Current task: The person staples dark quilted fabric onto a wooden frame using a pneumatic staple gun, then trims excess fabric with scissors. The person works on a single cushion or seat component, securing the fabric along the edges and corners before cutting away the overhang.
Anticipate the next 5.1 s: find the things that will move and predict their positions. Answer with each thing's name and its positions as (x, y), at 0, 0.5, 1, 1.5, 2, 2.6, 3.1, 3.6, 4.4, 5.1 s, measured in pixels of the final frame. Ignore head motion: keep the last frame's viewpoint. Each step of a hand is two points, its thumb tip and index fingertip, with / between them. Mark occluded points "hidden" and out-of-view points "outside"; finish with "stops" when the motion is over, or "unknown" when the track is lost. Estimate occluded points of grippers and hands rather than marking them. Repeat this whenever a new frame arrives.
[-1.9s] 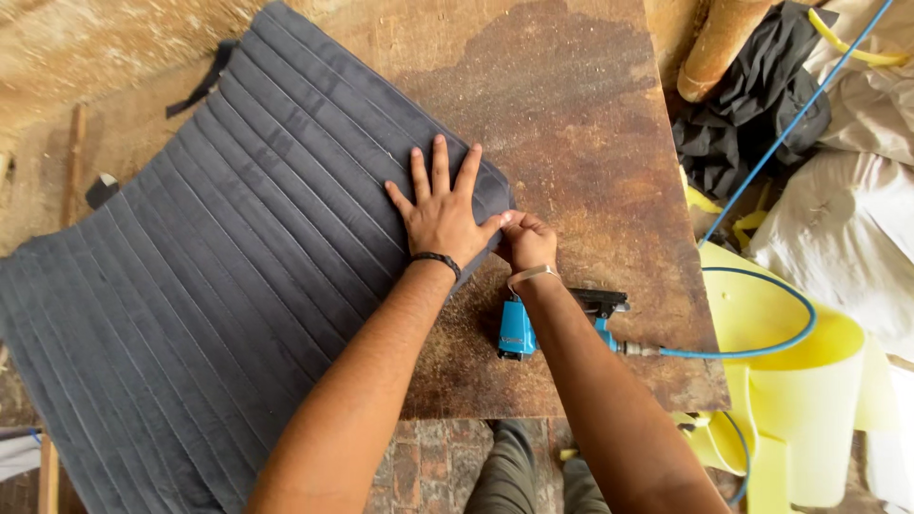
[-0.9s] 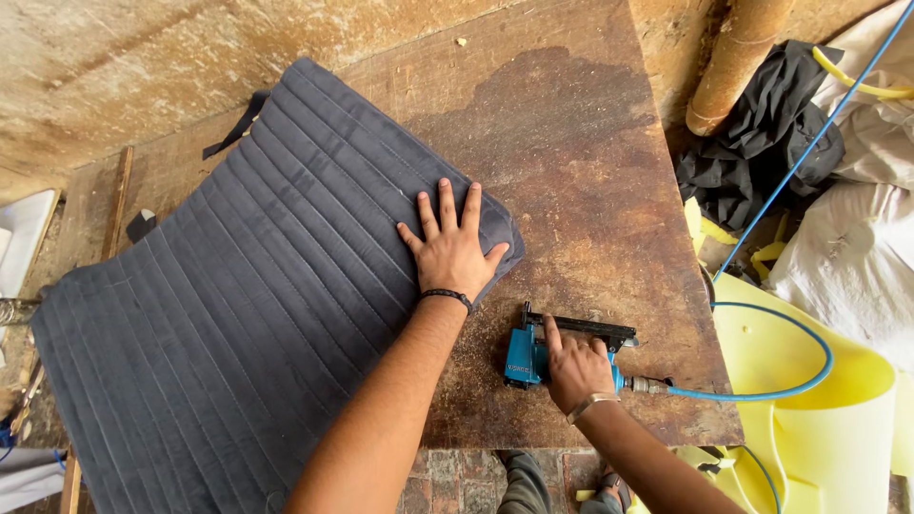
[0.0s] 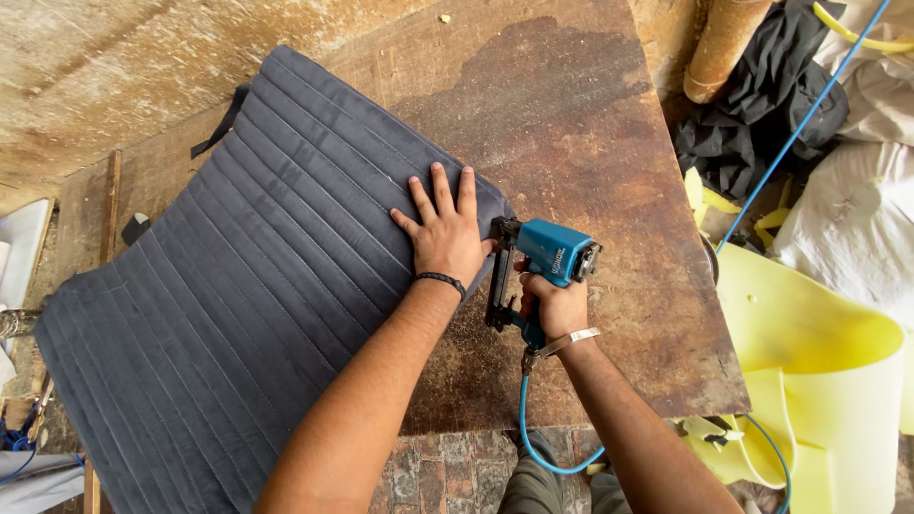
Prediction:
blue pneumatic staple gun: (540, 274) (550, 285) (548, 280) (523, 286) (522, 290) (504, 356) (518, 414) outside (407, 488) (407, 488)
left hand: (490, 248)/(466, 169) (486, 244)/(467, 172) (481, 258)/(476, 181) (481, 234)/(478, 163) (464, 228)/(463, 172) (411, 297)/(382, 264) (328, 413)/(293, 382) (222, 504)/(191, 474) (285, 484)/(257, 444) (342, 509)/(297, 453)
right hand: (527, 282)/(523, 272) (530, 286)/(527, 272) (537, 310)/(541, 263) (540, 311)/(506, 265) (539, 317)/(522, 267) (505, 341)/(486, 343) (514, 394)/(495, 390) outside (368, 482)/(371, 485) (369, 465)/(374, 470)

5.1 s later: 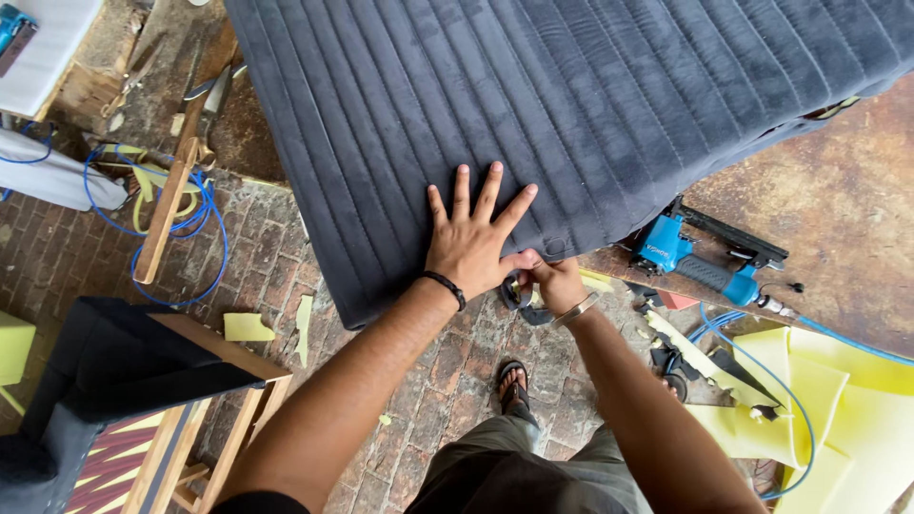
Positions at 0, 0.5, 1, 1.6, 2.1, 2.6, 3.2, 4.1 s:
blue pneumatic staple gun: (697, 257) (703, 255) (589, 317) (588, 320) (645, 286) (644, 260) (681, 328) (711, 236)
left hand: (537, 257)/(539, 179) (514, 256)/(525, 178) (506, 251)/(526, 171) (519, 260)/(532, 180) (573, 173)/(594, 134) (570, 172)/(592, 136) (617, 186)/(647, 118) (581, 198)/(633, 126)
right hand: (528, 249)/(519, 257) (653, 282)/(701, 221) (581, 325)/(576, 264) (571, 320)/(578, 275) (582, 262)/(569, 272) (576, 255)/(562, 267) (611, 340)/(624, 307) (656, 250)/(668, 210)

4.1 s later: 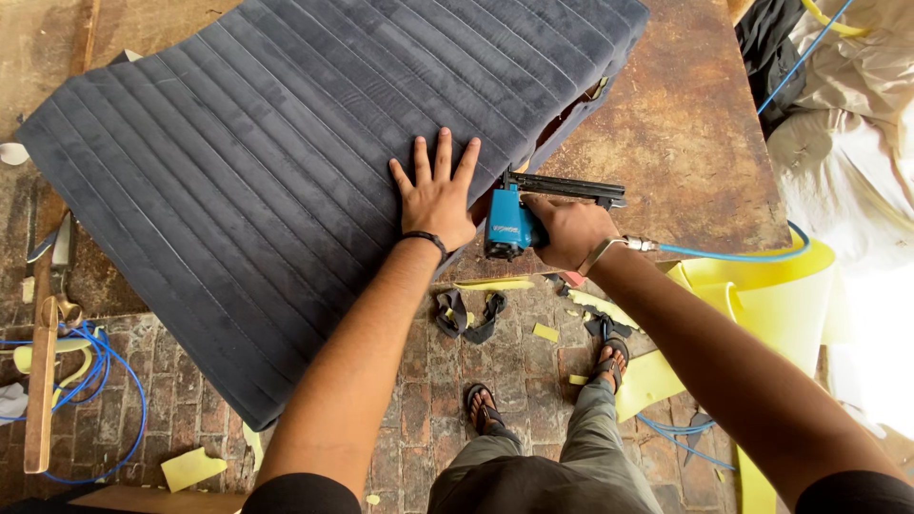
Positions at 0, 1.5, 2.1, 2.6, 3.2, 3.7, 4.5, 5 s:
blue pneumatic staple gun: (540, 217) (476, 349) (446, 358) (431, 382) (416, 377) (452, 366) (440, 324) (553, 289)
left hand: (459, 218)/(472, 145) (369, 335)/(338, 283) (361, 321)/(366, 266) (360, 350)/(324, 293) (351, 376)/(319, 297) (377, 273)/(350, 231) (391, 236)/(363, 196) (430, 209)/(392, 169)
right hand: (536, 237)/(532, 201) (490, 314)/(471, 336) (452, 333)/(459, 356) (441, 352)/(425, 372) (411, 354)/(407, 378) (476, 390)/(454, 334) (467, 339)/(450, 293) (546, 300)/(555, 292)

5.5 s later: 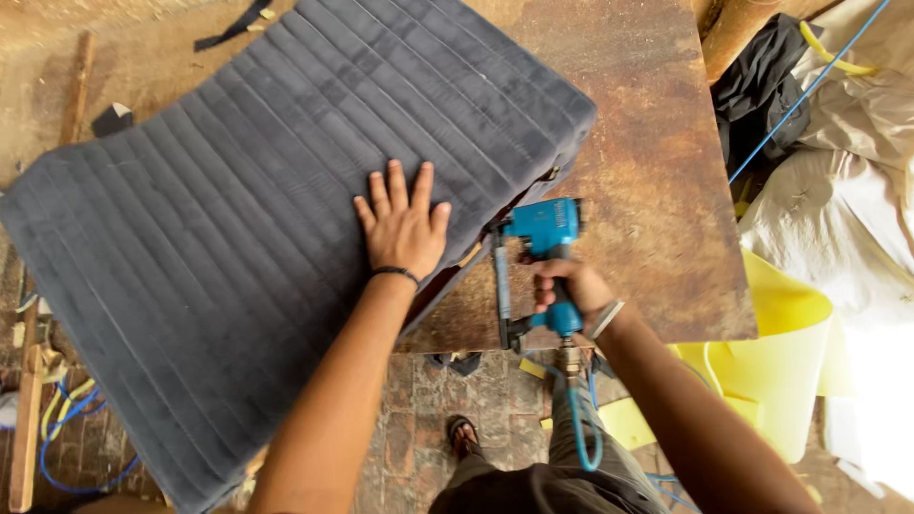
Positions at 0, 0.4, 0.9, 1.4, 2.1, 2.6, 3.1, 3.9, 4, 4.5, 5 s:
dark grey quilted upholstered frame: (293, 221) (293, 221) (293, 221) (293, 221) (370, 191) (373, 209) (307, 268) (217, 256) (212, 266) (218, 261) (205, 237)
blue pneumatic staple gun: (540, 260) (535, 258) (657, 200) (676, 113) stops
left hand: (446, 202)/(424, 163) (434, 218)/(415, 176) (448, 236)/(427, 195) (465, 262)/(426, 242) (475, 215)/(449, 198) (473, 288)/(455, 264) (240, 372)/(212, 354) (266, 423)/(256, 408) (210, 459)/(201, 438) (121, 427)/(97, 419) (123, 375)/(108, 364)
right hand: (537, 267)/(527, 262) (528, 269)/(524, 274) (655, 228)/(653, 189) (529, 88)/(527, 65) (316, 40)/(328, 25) (380, 42)/(395, 19) (462, 288)/(501, 246) (404, 126)/(407, 117) (403, 97)/(420, 59) (486, 201)/(536, 179) unknown

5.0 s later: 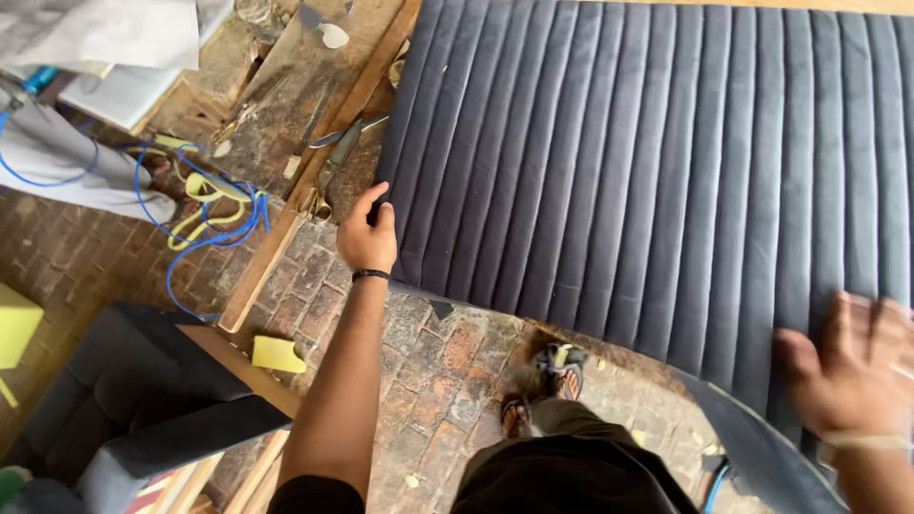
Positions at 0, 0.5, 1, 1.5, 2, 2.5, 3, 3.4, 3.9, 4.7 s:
dark grey quilted upholstered frame: (671, 171) (640, 175) (637, 212) stops
large brass-handled scissors: (331, 166) (331, 166) (389, 209) (393, 257) (716, 487) outside outside outside outside (799, 498)
left hand: (386, 206)/(382, 185) (385, 194)/(381, 171) (392, 224)/(380, 207) (409, 250)/(413, 246) (731, 494)/(702, 470) (740, 439)/(731, 459) (740, 377)/(716, 382) (720, 386)/(717, 396) (722, 383)/(722, 395) (730, 387)/(726, 392)

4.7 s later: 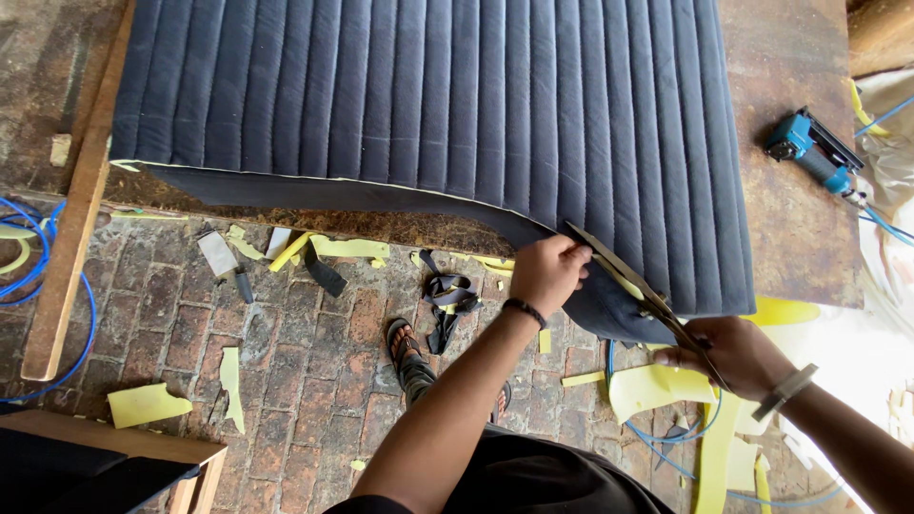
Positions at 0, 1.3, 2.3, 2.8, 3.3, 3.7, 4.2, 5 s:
large brass-handled scissors: (654, 303) (659, 299) (628, 263) (605, 237) (535, 231) (510, 214) (491, 197) (439, 186)
left hand: (583, 239)/(582, 245) (527, 181)/(516, 102) (477, 182)/(461, 92) (458, 195)/(462, 104) (387, 203)/(358, 111) (344, 192)/(300, 113) (312, 191)/(281, 158) (384, 210)/(395, 215)
right hand: (655, 358)/(687, 363) (674, 356)/(697, 361) (633, 310)/(665, 311) (624, 290)/(647, 284) (560, 280)/(587, 269) (532, 252)/(564, 242) (517, 237)/(543, 224) (471, 221)/(504, 208)

